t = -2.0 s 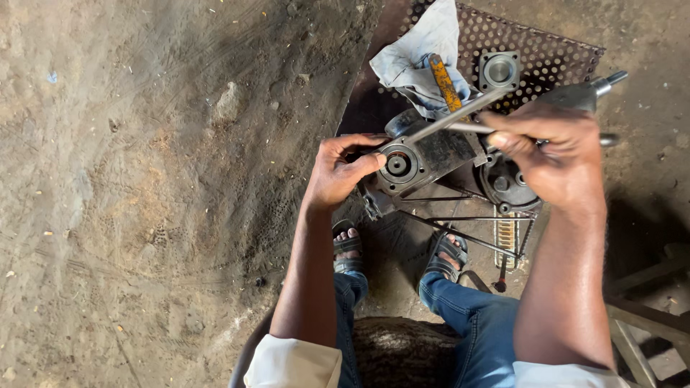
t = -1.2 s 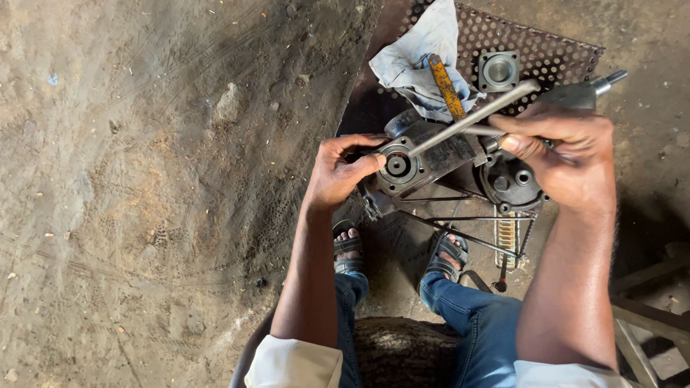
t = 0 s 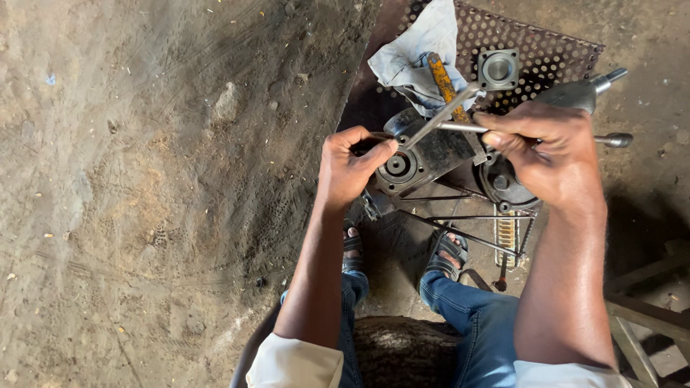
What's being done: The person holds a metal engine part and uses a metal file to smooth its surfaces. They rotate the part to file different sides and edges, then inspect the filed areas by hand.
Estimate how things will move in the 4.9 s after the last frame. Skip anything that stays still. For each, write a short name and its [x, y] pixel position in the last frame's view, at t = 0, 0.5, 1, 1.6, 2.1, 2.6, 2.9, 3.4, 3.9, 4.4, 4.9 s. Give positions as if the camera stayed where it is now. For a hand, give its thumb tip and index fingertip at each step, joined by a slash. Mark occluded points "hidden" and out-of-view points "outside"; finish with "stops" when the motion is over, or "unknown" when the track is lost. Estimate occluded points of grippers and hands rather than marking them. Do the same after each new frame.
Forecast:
T-handle socket wrench: [480, 128] [484, 135] [483, 130] [485, 137] [475, 135] [479, 94] [451, 101] [435, 111] [414, 102] stops
left hand: [392, 145]/[390, 145] [384, 150]/[384, 146] [386, 150]/[387, 145] [387, 150]/[386, 145] [385, 150]/[386, 146] [389, 155]/[392, 137] [407, 179]/[405, 149] [392, 177]/[412, 161] [389, 162]/[388, 136] [391, 147]/[385, 144] [383, 154]/[384, 142]
right hand: [489, 134]/[485, 121] [489, 141]/[488, 128] [486, 135]/[486, 127] [488, 143]/[491, 128] [479, 141]/[477, 131] [491, 112]/[484, 91] [478, 120]/[460, 98] [456, 120]/[454, 115] [408, 179]/[400, 155] [411, 182]/[412, 161] [413, 185]/[409, 163]

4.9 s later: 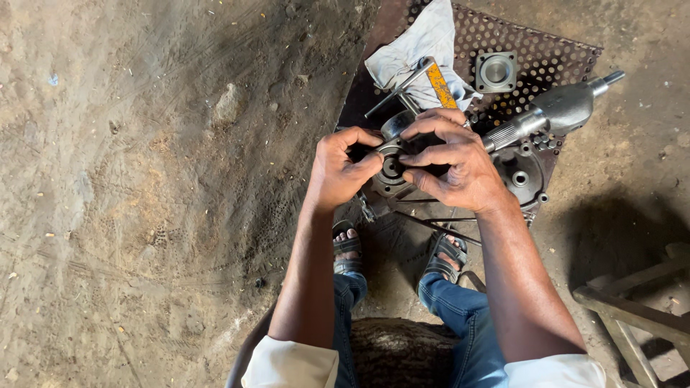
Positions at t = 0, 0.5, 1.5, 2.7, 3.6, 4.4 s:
right hand: [408, 186]/[404, 165] [412, 174]/[408, 155] [408, 173]/[397, 157] [413, 176]/[415, 168] [425, 163]/[415, 151] [416, 165]/[411, 156]

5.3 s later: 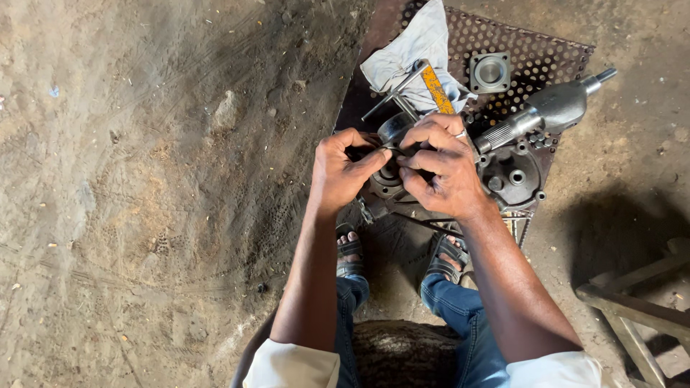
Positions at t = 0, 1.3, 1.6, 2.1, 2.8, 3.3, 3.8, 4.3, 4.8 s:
left hand: [385, 152]/[375, 152] [379, 166]/[372, 153] [381, 160]/[374, 152] [378, 165]/[369, 153] [379, 162]/[371, 154] [381, 167]/[372, 156] [383, 156]/[375, 152] [382, 161]/[372, 154] [388, 168]/[376, 156]
right hand: [405, 174]/[407, 167] [411, 166]/[404, 156] [410, 176]/[405, 166] [412, 171]/[401, 160] [413, 179]/[404, 168] [407, 176]/[394, 161] [413, 176]/[408, 168] [477, 144]/[477, 134] [481, 127]/[489, 119]

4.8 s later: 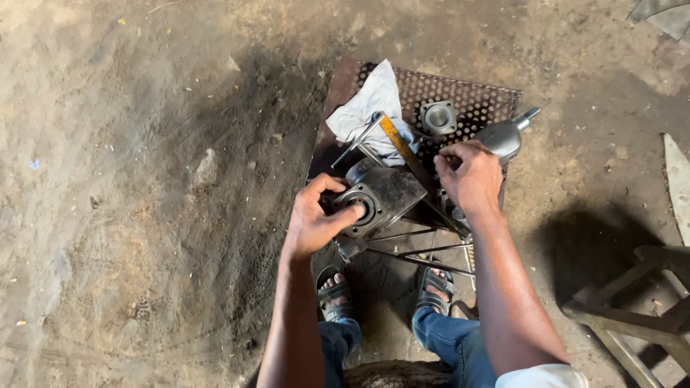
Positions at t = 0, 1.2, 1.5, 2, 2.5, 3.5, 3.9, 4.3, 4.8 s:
yellow hacksaw blade used as a file: [408, 154] [408, 154] [408, 154] [402, 148] [449, 120] [438, 147] [436, 151] [438, 150] [428, 146]
square metal cover with four bolt holes: [438, 119] [416, 102] [301, 199] [295, 204] [299, 206] [348, 203] [359, 207] stops
left hand: [359, 207]/[347, 197] [321, 193]/[329, 183] [273, 188]/[297, 158] [259, 186]/[300, 162] [263, 186]/[315, 169] [331, 208]/[365, 172] [359, 209]/[378, 178] [359, 215]/[377, 181] [359, 216]/[373, 184]
right hand: [439, 159]/[445, 152] [407, 121]/[411, 89] [308, 216]/[301, 168] [415, 172]/[426, 154] [463, 135]/[464, 133] [390, 181]/[418, 151] [389, 183]/[419, 147] [386, 190]/[418, 146] [382, 195]/[407, 150]

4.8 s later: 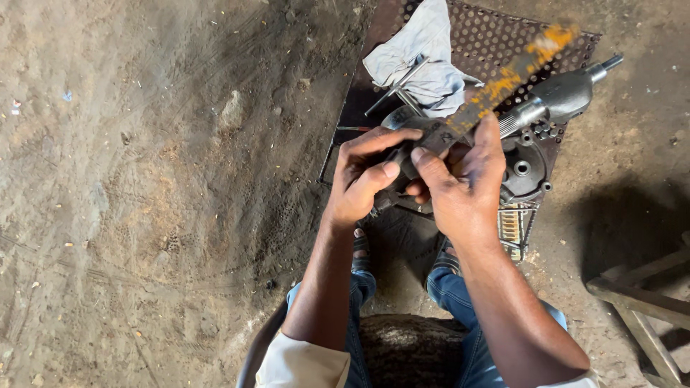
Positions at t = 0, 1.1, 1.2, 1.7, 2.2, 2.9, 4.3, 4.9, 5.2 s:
yellow hacksaw blade used as a file: [496, 89] [533, 121] [537, 120] [536, 126] [518, 129] [536, 130] [524, 138] [525, 131] [497, 213]
square metal cover with four bolt holes: [397, 164] [398, 148] [398, 148] [406, 156] [404, 160] [409, 161] [414, 168] [384, 129] [387, 134]
left hand: [394, 171]/[413, 136] [386, 141]/[405, 115] [385, 134]/[406, 112] [371, 123]/[421, 126] [386, 127]/[423, 134] [397, 129]/[434, 135] [405, 133]/[434, 138] [336, 119]/[379, 84] [348, 127]/[388, 97]
right hand: [422, 150]/[460, 99] [444, 135]/[469, 111] [441, 142]/[463, 114] [448, 144]/[460, 133] [443, 149]/[448, 135] [443, 153]/[449, 142] [425, 161]/[436, 149] [417, 161]/[429, 148] [410, 170]/[416, 164]

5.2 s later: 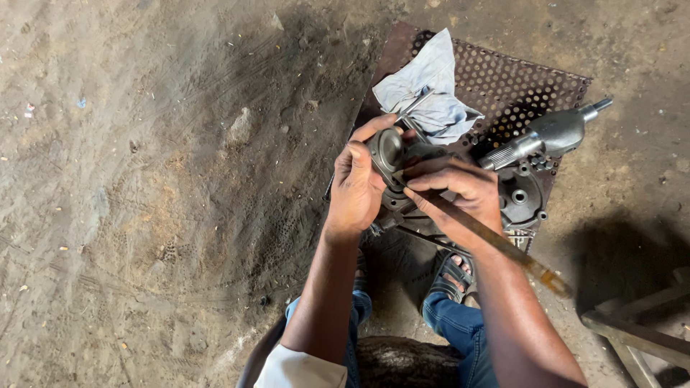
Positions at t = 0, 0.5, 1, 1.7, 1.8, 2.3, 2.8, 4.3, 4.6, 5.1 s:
yellow hacksaw blade used as a file: [487, 235] [509, 198] [518, 170] [531, 166] [524, 168] [520, 158] [531, 133] [541, 142] [512, 155] [480, 162]
square metal cover with four bolt holes: [387, 156] [401, 159] [386, 160] [381, 163] [381, 164] [397, 154] [390, 163] [382, 163] [380, 160] [389, 158]
left hand: [351, 148]/[390, 122] [395, 167]/[410, 129] [353, 136]/[383, 122] [361, 142]/[373, 134] [363, 139]/[373, 139] [397, 144]/[399, 130] [368, 146]/[412, 136] [325, 129]/[384, 136] [330, 134]/[391, 136] [365, 134]/[391, 128]
right hand: [407, 191]/[414, 185] [422, 173]/[436, 170] [447, 163]/[456, 147] [444, 169]/[447, 160] [429, 176]/[434, 164] [420, 172]/[427, 157] [442, 154]/[452, 132] [446, 158]/[464, 143] [425, 164]/[443, 151] [434, 154]/[442, 149]

